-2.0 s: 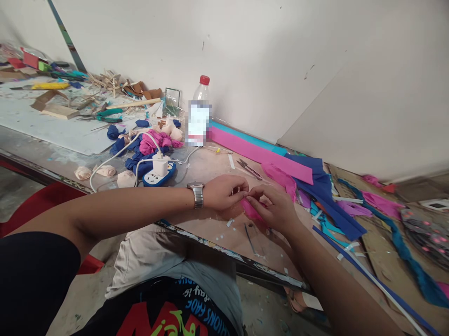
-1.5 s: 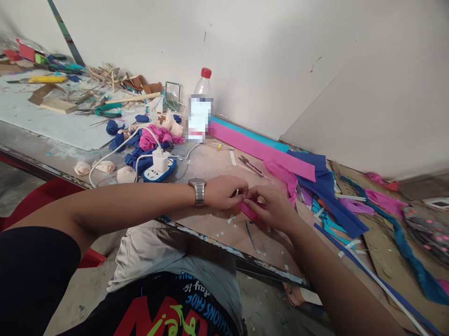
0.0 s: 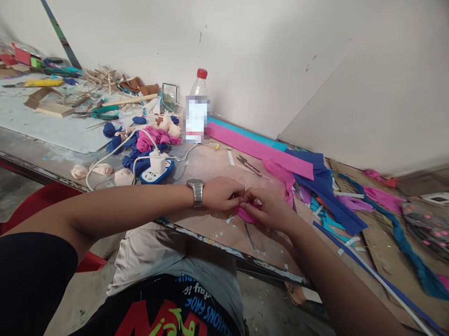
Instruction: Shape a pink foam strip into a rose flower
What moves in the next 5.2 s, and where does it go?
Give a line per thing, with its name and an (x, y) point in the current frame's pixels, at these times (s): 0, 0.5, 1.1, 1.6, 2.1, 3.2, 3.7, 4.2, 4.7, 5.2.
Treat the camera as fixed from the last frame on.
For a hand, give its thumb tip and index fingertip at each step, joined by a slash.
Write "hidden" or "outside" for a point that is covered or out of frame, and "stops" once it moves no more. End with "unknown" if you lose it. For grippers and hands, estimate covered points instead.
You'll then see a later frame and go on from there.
left hand: (240, 201)/(238, 201) (242, 202)/(238, 202) (243, 199)/(240, 200) (242, 199)/(239, 201) (241, 199)/(239, 200) (242, 193)/(245, 195) (243, 194)/(242, 195) (239, 200)/(239, 201) (244, 195)/(241, 197) (244, 193)/(241, 195)
right hand: (244, 204)/(246, 206) (243, 204)/(248, 208) (243, 201)/(247, 204) (243, 202)/(247, 205) (243, 202)/(246, 204) (246, 193)/(247, 196) (246, 196)/(244, 196) (244, 201)/(245, 204) (246, 197)/(245, 198) (247, 194)/(244, 195)

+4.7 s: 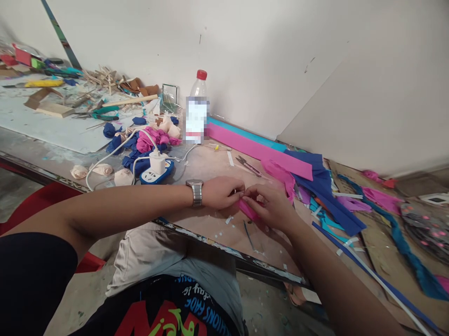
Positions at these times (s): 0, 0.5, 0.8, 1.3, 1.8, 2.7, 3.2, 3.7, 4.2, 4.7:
right hand: (245, 197)/(244, 198) (246, 195)/(244, 195) (247, 196)/(245, 197) (246, 195)/(246, 197) (243, 201)/(243, 202) (242, 204)/(243, 204) stops

